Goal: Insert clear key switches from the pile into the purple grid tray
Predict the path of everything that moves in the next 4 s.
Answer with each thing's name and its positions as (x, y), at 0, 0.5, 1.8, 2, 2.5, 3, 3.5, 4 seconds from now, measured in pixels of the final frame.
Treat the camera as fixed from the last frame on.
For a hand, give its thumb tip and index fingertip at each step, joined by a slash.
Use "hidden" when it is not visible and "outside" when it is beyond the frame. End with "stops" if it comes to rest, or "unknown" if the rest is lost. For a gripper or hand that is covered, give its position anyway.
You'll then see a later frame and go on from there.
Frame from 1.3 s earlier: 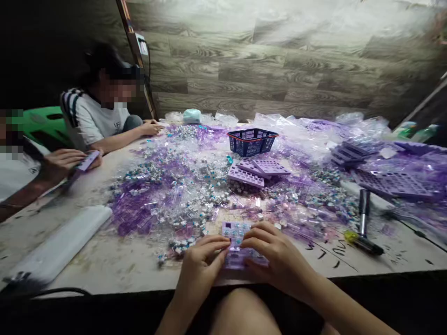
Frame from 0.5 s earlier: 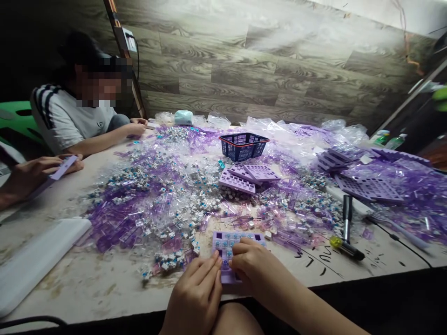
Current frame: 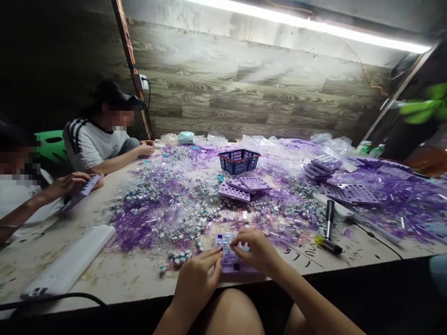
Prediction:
translucent purple keycap: hidden hidden (265, 223) (265, 227) (262, 235) (261, 238) (255, 253) (248, 258)
left hand: (218, 258)/(226, 254) (182, 239)/(188, 232) (240, 266)/(243, 271) (239, 265)/(245, 267) (232, 263)/(241, 267) (234, 261)/(237, 269) (232, 265)/(236, 262) (236, 264)/(241, 253)
right hand: (234, 246)/(229, 249) (229, 219)/(224, 220) (269, 234)/(261, 219) (269, 236)/(260, 224) (267, 244)/(257, 234) (266, 247)/(257, 238) (258, 256)/(249, 248) (254, 264)/(243, 255)

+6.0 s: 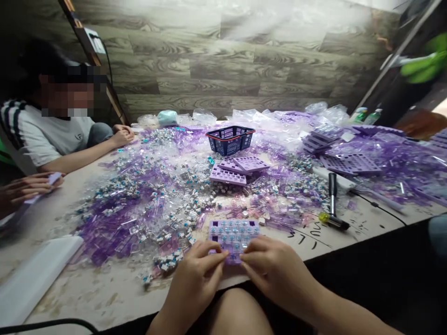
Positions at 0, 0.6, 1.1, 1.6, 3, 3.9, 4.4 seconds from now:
translucent purple keycap: hidden hidden hidden hidden (145, 222) (248, 235) (261, 239)
left hand: (219, 260)/(231, 256) (219, 265)/(227, 242) (219, 267)/(227, 247) (225, 269)/(229, 249) (145, 223)/(151, 216) (250, 244)/(250, 231) (265, 246)/(260, 227)
right hand: (246, 257)/(243, 264) (259, 197)/(254, 191) (246, 196)/(245, 196) (247, 195)/(245, 196) (265, 245)/(258, 246) (262, 244)/(256, 247) (268, 243)/(261, 239)

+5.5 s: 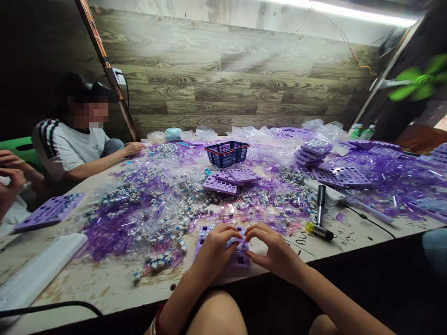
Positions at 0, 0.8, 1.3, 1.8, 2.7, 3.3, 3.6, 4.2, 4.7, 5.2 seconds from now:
purple grid tray: (223, 246) (222, 246) (222, 247) (221, 252) (221, 256) (228, 253) (229, 255) (227, 257) (222, 253) (221, 251)
clear key switch with blue stem: hidden hidden hidden hidden hidden hidden hidden hidden (265, 206) (245, 231)
left hand: (237, 242)/(244, 240) (241, 252)/(243, 253) (243, 252)/(242, 255) (249, 280)/(246, 225) (246, 289)/(237, 223) (229, 240)/(234, 232) (228, 260)/(240, 252) (239, 282)/(241, 255) (223, 264)/(224, 268) (212, 264)/(226, 258)
right hand: (249, 250)/(246, 245) (246, 249)/(245, 260) (248, 250)/(243, 254) (249, 247)/(253, 255) (219, 247)/(225, 255) (231, 242)/(236, 252) (248, 231)/(259, 244) (264, 205)/(264, 204) (266, 209)/(263, 208) (250, 232)/(246, 233)

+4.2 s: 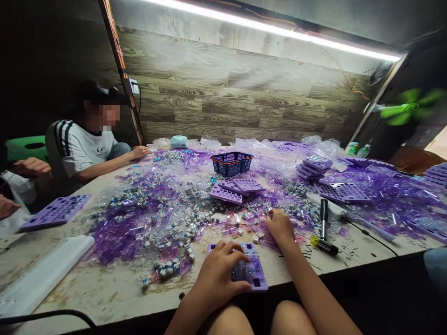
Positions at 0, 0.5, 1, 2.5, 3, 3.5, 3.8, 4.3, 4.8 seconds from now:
purple grid tray: (237, 266) (233, 262) (233, 259) stops
clear key switch with blue stem: hidden (271, 217) (256, 240) (251, 271) (252, 274) (252, 274) (252, 274) hidden hidden
translucent purple keycap: hidden hidden hidden hidden hidden (250, 217) (254, 225) (254, 268) (251, 268)
left hand: (249, 293)/(250, 265) (233, 273)/(235, 277) (223, 272)/(237, 266) (224, 279)/(240, 271) (220, 275)/(239, 269) (220, 274)/(238, 267) (224, 268)/(232, 259) (248, 269)/(249, 264) (248, 270)/(249, 268)
right hand: (270, 216)/(269, 214) (272, 220)/(268, 218) (260, 242)/(256, 242) (254, 268)/(249, 275) (253, 264)/(247, 248) (253, 220)/(249, 220) (253, 227)/(251, 225) (255, 273)/(255, 268) (256, 271)/(254, 275)

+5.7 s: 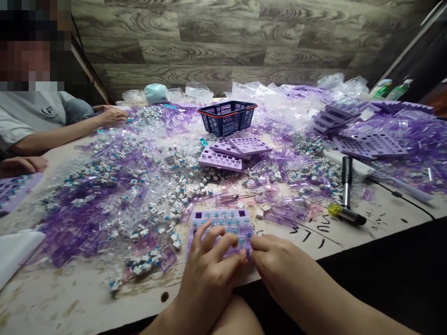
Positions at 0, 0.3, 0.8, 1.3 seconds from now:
purple grid tray: (221, 236) (218, 238) (221, 254) (221, 254)
left hand: (245, 254)/(245, 262) (240, 250)/(239, 260) (231, 261)/(238, 259) (225, 272)/(235, 269)
right hand: (255, 259)/(252, 276) (256, 252)/(258, 269) (283, 192)/(275, 185) (275, 179)/(264, 175)

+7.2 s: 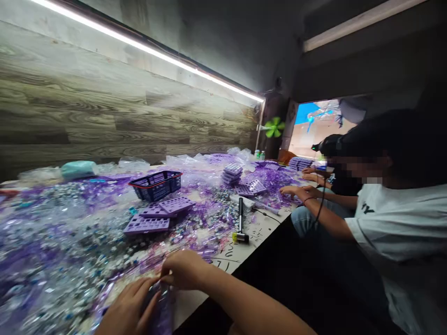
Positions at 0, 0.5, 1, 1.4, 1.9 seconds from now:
purple grid tray: (140, 307) outside outside stops
left hand: (158, 292)/(163, 281) (160, 298)/(163, 283) stops
right hand: (160, 282)/(162, 281) (171, 282)/(170, 285) (166, 284)/(166, 287) stops

